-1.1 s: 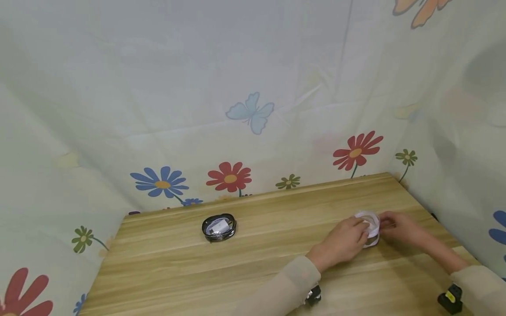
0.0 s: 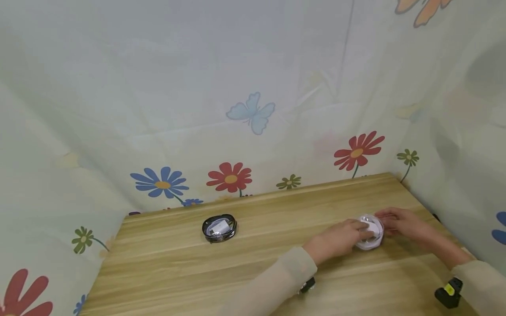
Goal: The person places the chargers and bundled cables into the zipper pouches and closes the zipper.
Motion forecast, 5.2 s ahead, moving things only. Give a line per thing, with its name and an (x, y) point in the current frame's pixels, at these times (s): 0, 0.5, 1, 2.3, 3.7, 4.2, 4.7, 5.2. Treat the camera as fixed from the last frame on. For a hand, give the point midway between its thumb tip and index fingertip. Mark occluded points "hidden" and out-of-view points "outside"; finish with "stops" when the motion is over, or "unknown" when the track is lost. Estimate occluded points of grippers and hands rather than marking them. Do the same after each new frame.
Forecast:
white zipper pouch with charger and cable: (369, 232) (368, 232) (368, 232) (358, 231) stops
left hand: (356, 238) (354, 237) (356, 234) (345, 230) stops
right hand: (370, 216) (369, 214) (369, 215) (362, 237) (360, 238) (361, 231) (365, 224) (361, 220)

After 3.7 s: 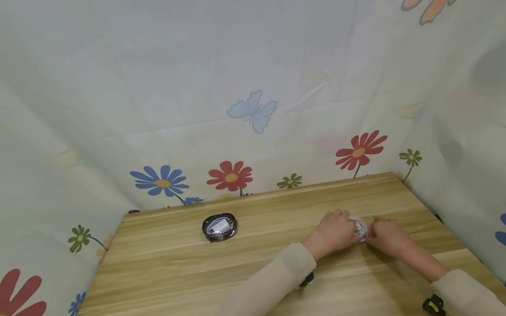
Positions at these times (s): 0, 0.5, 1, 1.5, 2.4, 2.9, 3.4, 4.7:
white zipper pouch with charger and cable: (358, 230) (357, 229) (359, 231) (357, 232) (348, 230) (342, 226) (341, 229) (335, 226)
left hand: (347, 233) (346, 230) (347, 230) (345, 231) (343, 232) (341, 231) (340, 234) (333, 227)
right hand: (362, 239) (362, 231) (366, 224) (362, 220) (356, 235) (347, 237) (349, 227) (342, 230)

